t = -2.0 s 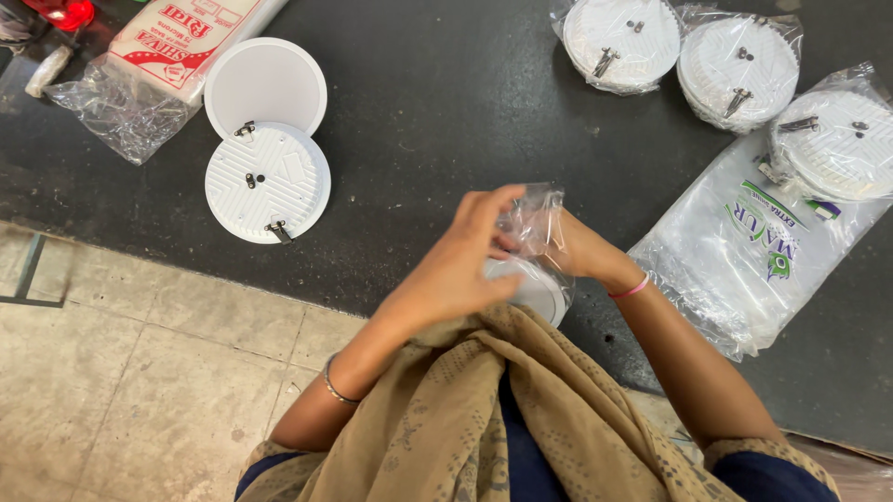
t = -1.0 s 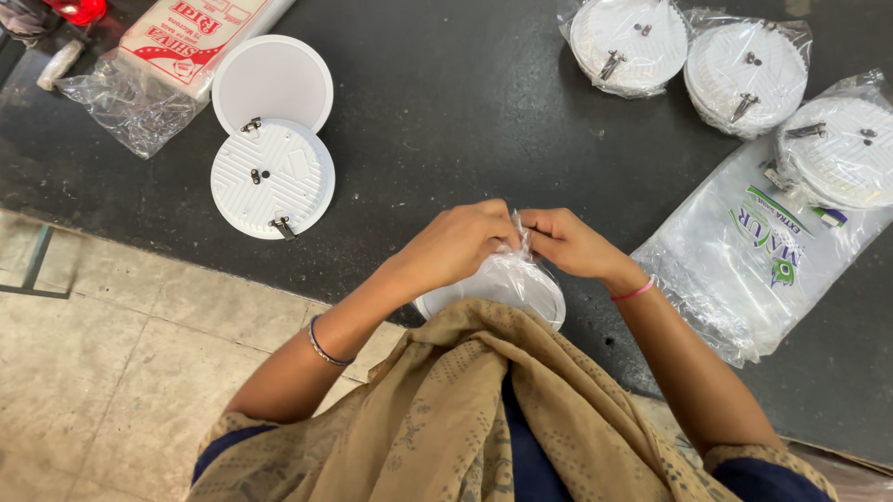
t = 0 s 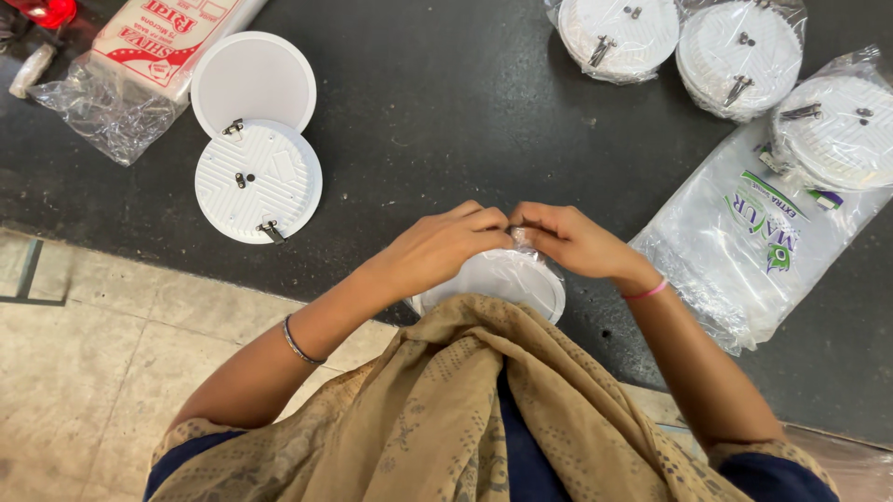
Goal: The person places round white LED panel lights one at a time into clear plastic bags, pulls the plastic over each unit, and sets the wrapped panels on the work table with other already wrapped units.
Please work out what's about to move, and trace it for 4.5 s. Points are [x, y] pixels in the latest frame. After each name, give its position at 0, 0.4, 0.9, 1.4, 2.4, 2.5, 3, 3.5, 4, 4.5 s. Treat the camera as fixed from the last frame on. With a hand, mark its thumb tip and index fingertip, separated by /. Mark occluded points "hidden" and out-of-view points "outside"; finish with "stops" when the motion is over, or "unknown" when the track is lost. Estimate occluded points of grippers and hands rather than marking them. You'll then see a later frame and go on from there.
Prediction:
round white LED panel in clear bag: [491, 290] [495, 283] [576, 193] [617, 136] stops
round white LED panel, ribbed back: [258, 181] [258, 181] [258, 181] [258, 181] [247, 102] [254, 94] [329, 104] [416, 123] [453, 187] [463, 216]
round white LED panel, smooth face: [253, 85] [253, 85] [253, 85] [253, 85] [280, 87] [287, 86] [351, 105] [435, 117] stops
left hand: [484, 254]/[510, 245] [479, 243]/[501, 238] [423, 219]/[419, 182] [393, 225]/[384, 192] [217, 89]/[180, 126] [227, 81]/[190, 111] [307, 85]/[290, 96] [398, 125]/[361, 128] [481, 194]/[446, 164] [523, 219]/[499, 186]
right hand: [518, 236]/[511, 240] [502, 269]/[507, 233] [628, 181]/[637, 175] [676, 143]/[687, 146] [711, 266]/[713, 260] [715, 277]/[718, 269] [672, 328]/[674, 307] [674, 262]/[699, 256] [708, 254]/[711, 254] [668, 284]/[672, 279]

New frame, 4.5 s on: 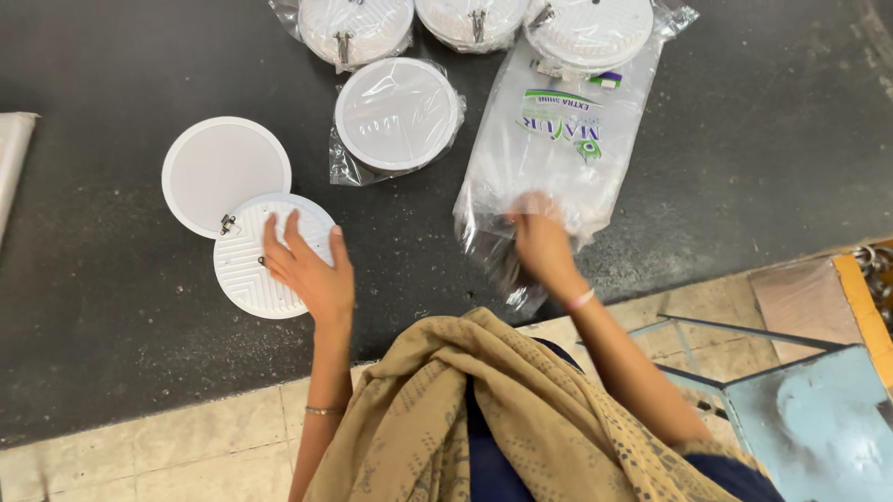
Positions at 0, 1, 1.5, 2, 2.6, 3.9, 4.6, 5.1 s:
clear plastic bag: [502, 254] [316, 307] [81, 415] [75, 471] [55, 432] [110, 394] [67, 347] [93, 346]
left hand: [338, 230]/[294, 213] [280, 251]/[272, 251] [106, 412]/[104, 381] [8, 472]/outside outside [11, 405]/[56, 443] [139, 308]/[132, 282] [148, 340]/[114, 321]
right hand: [518, 218]/[520, 212] [370, 385]/[354, 373] [188, 386]/[145, 361] [81, 405]/[84, 396] [70, 365]/[98, 362] [129, 326]/[181, 322] [144, 343]/[95, 322] [191, 349]/[164, 253]

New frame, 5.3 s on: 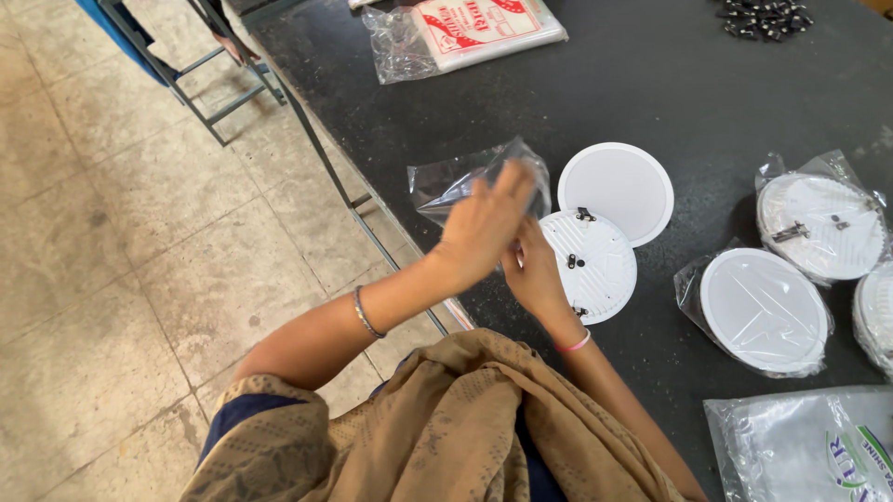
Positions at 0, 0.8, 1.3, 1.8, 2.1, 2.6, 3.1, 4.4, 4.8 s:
round white LED panel, ribbed back: [579, 266] [579, 266] [579, 266] [572, 266] [618, 297] [589, 352] [575, 351] [576, 362] [568, 343]
clear plastic bag: [472, 185] [463, 204] [480, 195] [489, 193] [496, 206] [523, 235] [546, 257] [503, 295] [557, 318]
left hand: [498, 225]/[517, 174] [517, 311]/[525, 302] [459, 232]/[483, 201] [516, 219]/[542, 197] [521, 234]/[545, 218] [572, 293]/[614, 276] [519, 280]/[540, 269] [631, 330]/[617, 316] [684, 406]/[680, 403]
right hand: [500, 246]/[502, 211] [465, 250]/[491, 214] [476, 281]/[482, 251] [604, 292]/[620, 291] [663, 317]/[675, 306] [640, 344]/[650, 301] [630, 348]/[619, 313] [620, 375]/[609, 356] [612, 377]/[613, 352]

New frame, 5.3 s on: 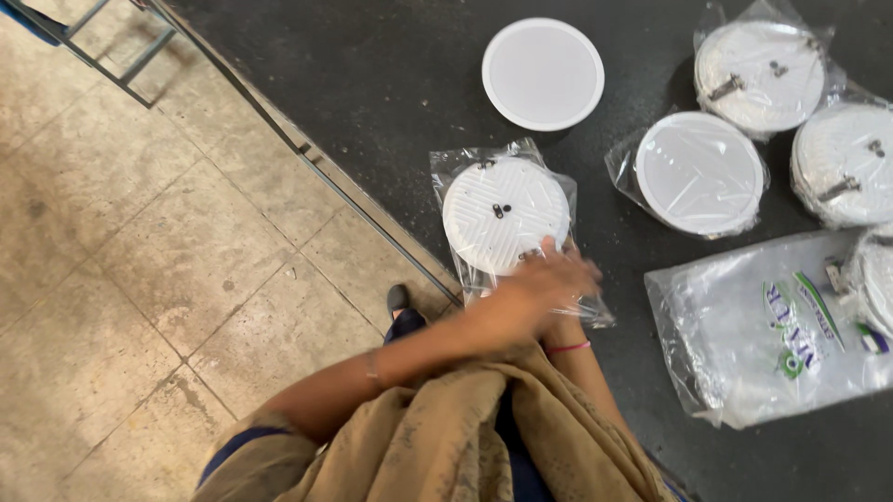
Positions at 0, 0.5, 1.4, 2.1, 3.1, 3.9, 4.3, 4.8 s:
round white LED panel, ribbed back: [505, 215] [513, 210] [516, 236] [519, 237] [516, 239] [527, 255] [537, 257] [527, 255]
clear plastic bag: [513, 230] [517, 227] [542, 203] [538, 199] [534, 202] [550, 240] [551, 245] [539, 245]
left hand: [550, 310]/[576, 297] [471, 285]/[510, 241] [517, 151]/[512, 158] [542, 113]/[550, 129] [547, 125]/[542, 102] [575, 224]/[603, 182] [535, 228]/[562, 223] [564, 216]/[584, 204]
right hand: [533, 248]/[555, 228] [548, 241]/[558, 241] [624, 230]/[617, 216] [574, 209]/[562, 196] [551, 212]/[545, 209] [556, 224]/[556, 218] [576, 221]/[560, 216] [582, 225]/[564, 213]

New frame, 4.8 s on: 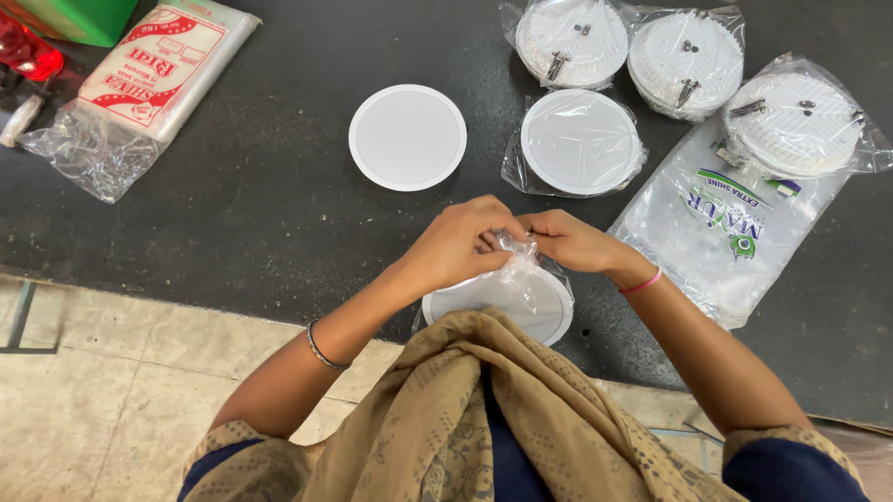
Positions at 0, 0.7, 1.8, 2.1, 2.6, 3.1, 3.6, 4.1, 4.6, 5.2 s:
round white LED panel, ribbed back: [498, 304] [501, 307] [507, 292] [590, 125] [584, 133] stops
round white LED panel, smooth face: [407, 137] [407, 137] [407, 137] [407, 137] [407, 137] [404, 138] [436, 225] [468, 240] stops
clear plastic bag: [502, 289] [504, 294] [505, 282] [590, 126] [582, 133] stops
left hand: [508, 257]/[518, 237] [516, 265]/[507, 260] [482, 234]/[489, 211] [436, 218]/[437, 202] [378, 211]/[364, 194] [371, 157]/[350, 141] [394, 197]/[404, 174] [596, 313]/[606, 295] [647, 268]/[650, 251] [655, 237]/[659, 235]
right hand: [524, 243]/[503, 241] [513, 245]/[512, 256] [518, 272]/[520, 248] [609, 175]/[630, 153] [560, 183]/[566, 170] [543, 250]/[552, 235] [661, 310]/[675, 276] [668, 248]/[677, 248] [699, 234]/[704, 235] [664, 277]/[689, 259]

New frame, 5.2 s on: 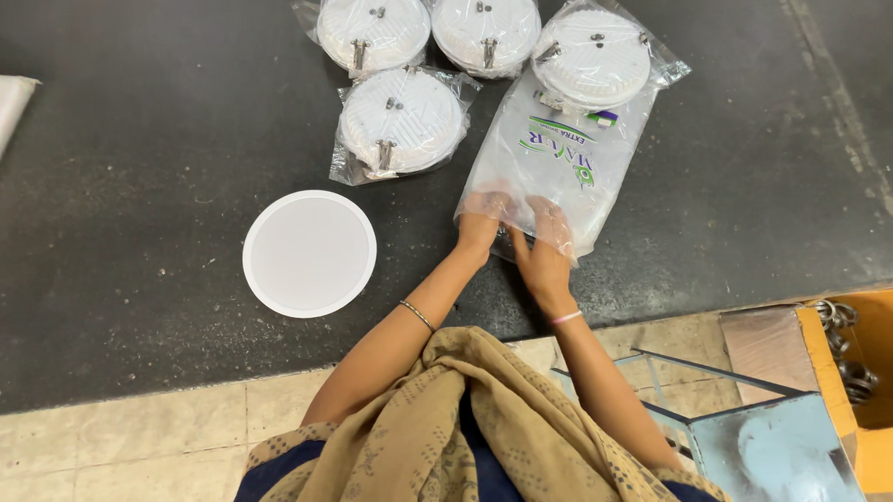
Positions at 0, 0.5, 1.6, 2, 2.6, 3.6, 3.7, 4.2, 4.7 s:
clear plastic bag: hidden [528, 218] [468, 278] [415, 291] [235, 367] [227, 320] [213, 319] [188, 318] [32, 318]
left hand: [508, 194]/[513, 191] [517, 222]/[515, 210] [477, 240]/[457, 216] [402, 252]/[398, 244] [236, 267]/[224, 261] [92, 275]/[138, 299] [55, 282]/[100, 316] [62, 250]/[66, 287] [100, 229]/[110, 207]
right hand: [517, 230]/[533, 207] [528, 213]/[537, 217] [395, 380]/[383, 371] [340, 423]/[329, 421] [282, 278]/[282, 264] [272, 256]/[283, 268] [289, 272]/[302, 278] [204, 227]/[238, 246] [177, 334]/[159, 285]

